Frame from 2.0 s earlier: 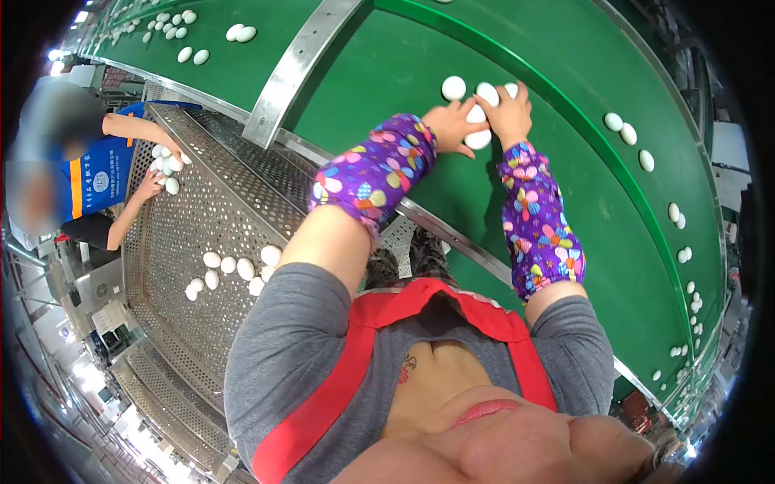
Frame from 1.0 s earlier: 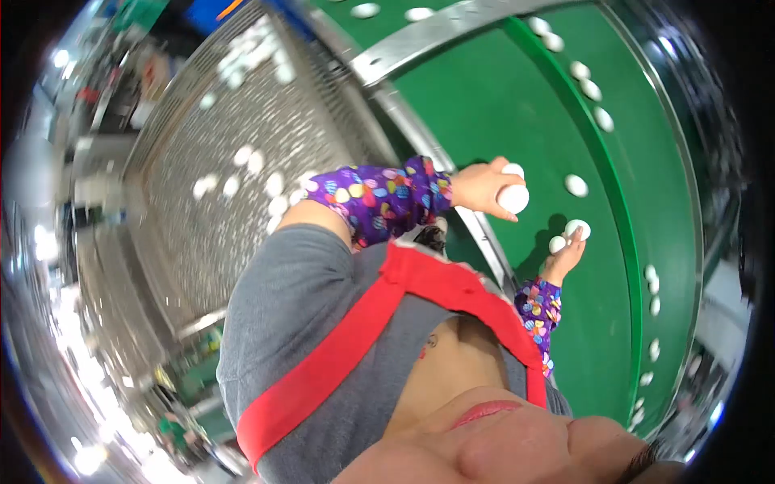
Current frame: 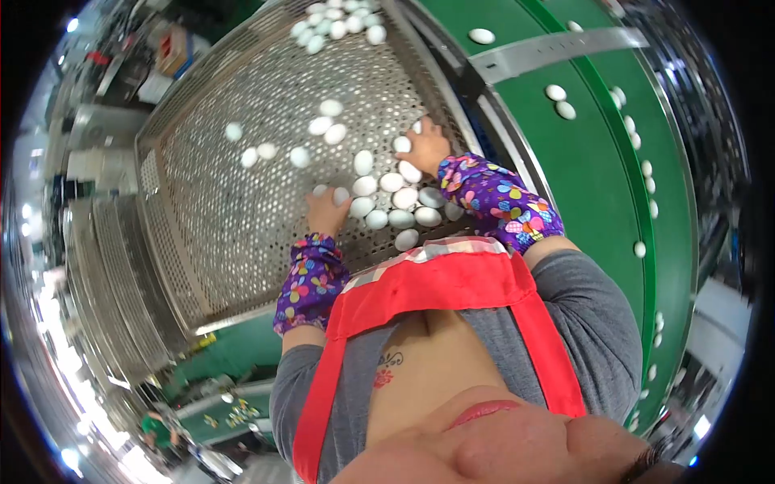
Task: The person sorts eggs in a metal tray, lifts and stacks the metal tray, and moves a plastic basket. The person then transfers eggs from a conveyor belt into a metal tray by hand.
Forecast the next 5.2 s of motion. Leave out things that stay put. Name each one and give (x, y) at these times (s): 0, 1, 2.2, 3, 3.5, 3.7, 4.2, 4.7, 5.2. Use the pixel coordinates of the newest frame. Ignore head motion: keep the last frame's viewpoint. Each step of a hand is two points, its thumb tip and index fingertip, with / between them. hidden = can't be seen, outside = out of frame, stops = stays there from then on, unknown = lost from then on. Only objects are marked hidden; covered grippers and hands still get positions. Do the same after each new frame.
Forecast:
handful of pale eggs: (561, 102) (580, 146) (570, 170) (579, 194) (588, 204) (585, 191) (580, 178) (584, 213) (580, 226)
handful of pale eggs: hidden (556, 97) (543, 131) (536, 123) (518, 91) (526, 90) (544, 89) (563, 122) (564, 156)
left hand: (351, 201)/(334, 190) (539, 159)/(545, 135) (533, 145)/(540, 143) (528, 136)/(534, 131) (519, 97)/(514, 80) (527, 89)/(509, 57) (550, 100)/(537, 80) (568, 139)/(554, 124) (572, 171)/(565, 161)
right hand: (401, 157)/(409, 137) (573, 150)/(588, 139) (560, 171)/(569, 166) (563, 196)/(577, 192) (573, 204)/(582, 203) (568, 193)/(579, 190) (563, 183)/(576, 177) (568, 216)/(581, 209) (573, 219)/(586, 218)

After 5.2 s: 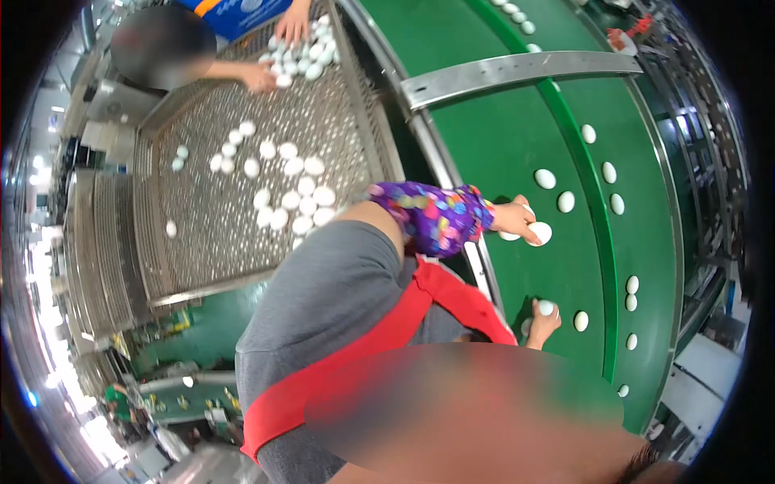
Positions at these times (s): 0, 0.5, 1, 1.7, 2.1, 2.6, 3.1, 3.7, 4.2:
handful of pale eggs: (541, 313) (343, 171) (338, 159) hidden hidden hidden hidden hidden hidden
handful of pale eggs: (526, 226) (276, 174) (273, 171) hidden hidden hidden hidden hidden hidden
handful of pale eggs: hidden hidden hidden hidden hidden hidden (539, 107) (539, 107) (539, 125)
left hand: (535, 247)/(531, 233) (286, 189)/(279, 179) (284, 182)/(277, 174) (296, 198)/(289, 192) (334, 177)/(333, 162) (410, 189)/(417, 177) (421, 195)/(426, 185) (421, 192)/(426, 184) (418, 187)/(423, 178)
right hand: (535, 304)/(552, 304) (336, 195)/(335, 169) (328, 181)/(331, 167) (341, 211)/(345, 198) (420, 209)/(418, 204) (457, 220)/(457, 215) (483, 200)/(490, 188) (497, 135)/(523, 125) (506, 146)/(521, 142)

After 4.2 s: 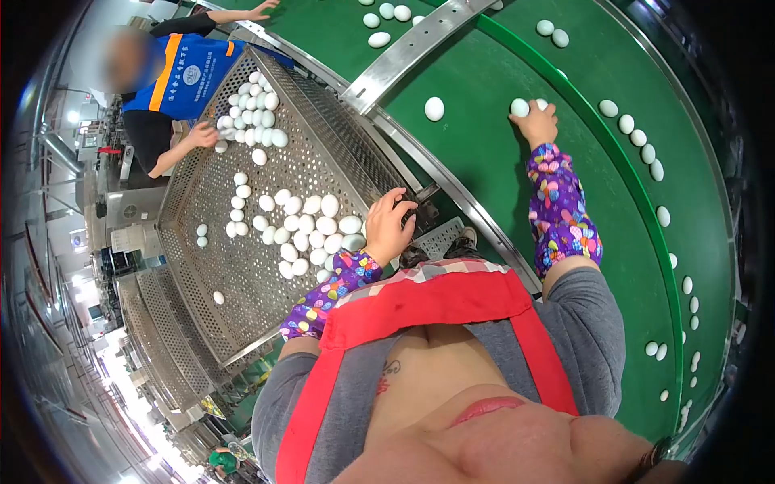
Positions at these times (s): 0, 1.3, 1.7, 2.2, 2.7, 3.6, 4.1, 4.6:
handful of pale eggs: (529, 108) (576, 172) (585, 189) (589, 210) (249, 101) (202, 223) hidden hidden
handful of pale eggs: (434, 109) (461, 75) (469, 84) (481, 92) (195, 131) (199, 285) hidden hidden
left hand: (411, 218)/(413, 207) (454, 94)/(439, 73) (461, 104)/(448, 87) (497, 118)/(484, 101) (339, 166)/(331, 151) (280, 259)/(271, 255) (269, 246)/(264, 245) (335, 121)/(334, 106)
right hand: (511, 117)/(529, 106) (554, 199)/(570, 191) (566, 212)/(581, 208) (584, 220)/(599, 225) (403, 125)/(411, 111) (301, 173)/(302, 154) (293, 178)/(286, 171) (417, 135)/(415, 121)

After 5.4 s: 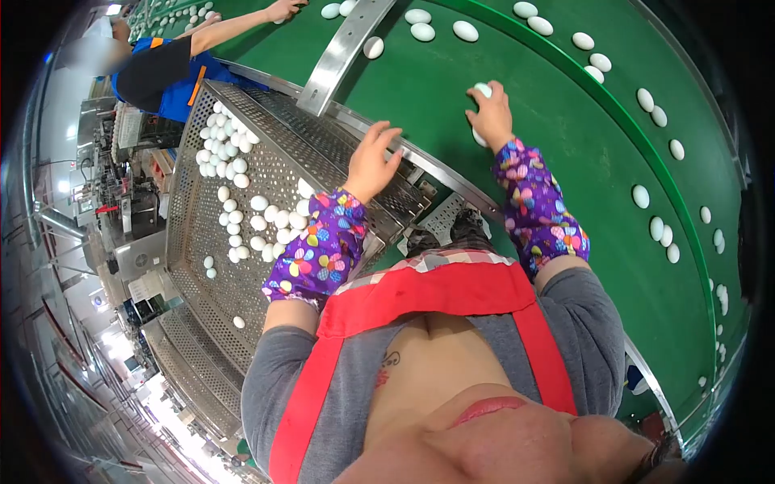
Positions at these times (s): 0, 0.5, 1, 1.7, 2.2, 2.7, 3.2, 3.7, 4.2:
handful of pale eggs: (482, 103) (518, 148) (568, 89) (565, 101) (530, 135) (276, 183) (276, 171) hidden hidden
handful of pale eggs: (373, 47) (410, 54) (473, 40) (527, 80) (384, 147) (261, 261) (267, 267) hidden hidden
left hand: (400, 153)/(398, 131) (423, 73)/(420, 54) (490, 53)/(481, 28) (536, 109)/(532, 86) (418, 139)/(418, 124) (276, 248)/(271, 249) (290, 255)/(280, 256) (304, 257)/(303, 259) (295, 172)/(294, 165)
right hand: (469, 113)/(470, 93) (507, 165)/(507, 147) (544, 80)/(561, 78) (551, 104)/(565, 93) (530, 125)/(534, 119) (285, 195)/(272, 181) (281, 184)/(273, 171) (307, 197)/(298, 187) (361, 126)/(356, 121)

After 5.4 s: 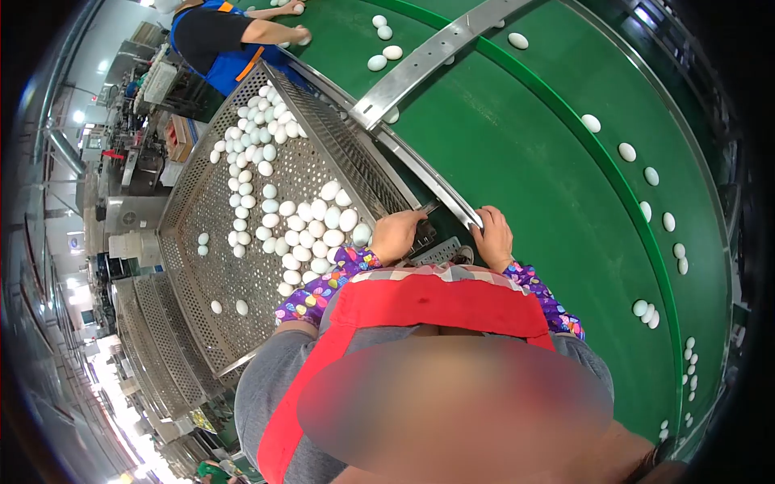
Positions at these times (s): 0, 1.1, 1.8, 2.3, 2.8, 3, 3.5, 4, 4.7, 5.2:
handful of pale eggs: hidden (491, 97) (501, 131) (504, 143) (514, 154) (523, 156) (293, 156) (287, 177) hidden hidden
handful of pale eggs: (390, 114) (443, 147) (467, 123) (486, 114) (501, 130) (436, 140) (245, 250) (254, 277) hidden hidden
left hand: (413, 224)/(423, 217) (445, 162)/(449, 151) (474, 135)/(463, 118) (498, 113)/(489, 103) (518, 146)/(509, 129) (461, 157)/(463, 144) (269, 252)/(257, 245) (280, 275)/(268, 268) (305, 263)/(292, 249) (304, 223)/(292, 205)
right hand: (475, 226)/(479, 212) (499, 141)/(509, 121) (492, 140)/(502, 126) (495, 164)/(501, 147) (505, 170)/(516, 156) (514, 168)/(528, 157) (313, 171)/(303, 148) (299, 194)/(293, 168) (318, 224)/(316, 212) (389, 178)/(381, 167)

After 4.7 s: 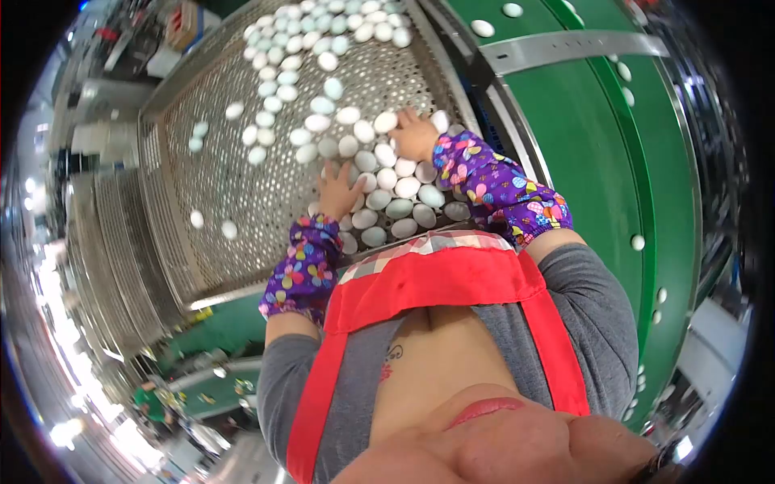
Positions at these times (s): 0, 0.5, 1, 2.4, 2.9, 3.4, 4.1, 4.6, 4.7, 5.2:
handful of pale eggs: hidden (555, 98) (555, 98) (580, 137) (592, 164) (610, 169) (591, 188) (586, 212) stops
handful of pale eggs: hidden hidden (553, 95) (539, 140) (535, 130) hidden hidden (534, 97) (529, 81) (534, 69)
left hand: (362, 181)/(344, 161) (424, 152)/(423, 131) (532, 161)/(545, 147) (538, 146)/(540, 139) (534, 142)/(536, 137) (532, 144)/(533, 138) (537, 143)/(537, 136) (545, 105)/(543, 87) (548, 92)/(540, 67) (543, 84)/(536, 66)
right hand: (400, 148)/(394, 134) (520, 154)/(520, 144) (563, 191)/(566, 182) (568, 139)/(580, 130) (577, 166)/(590, 159) (603, 161)/(611, 160) (569, 188)/(582, 184) (562, 206)/(576, 205) stops

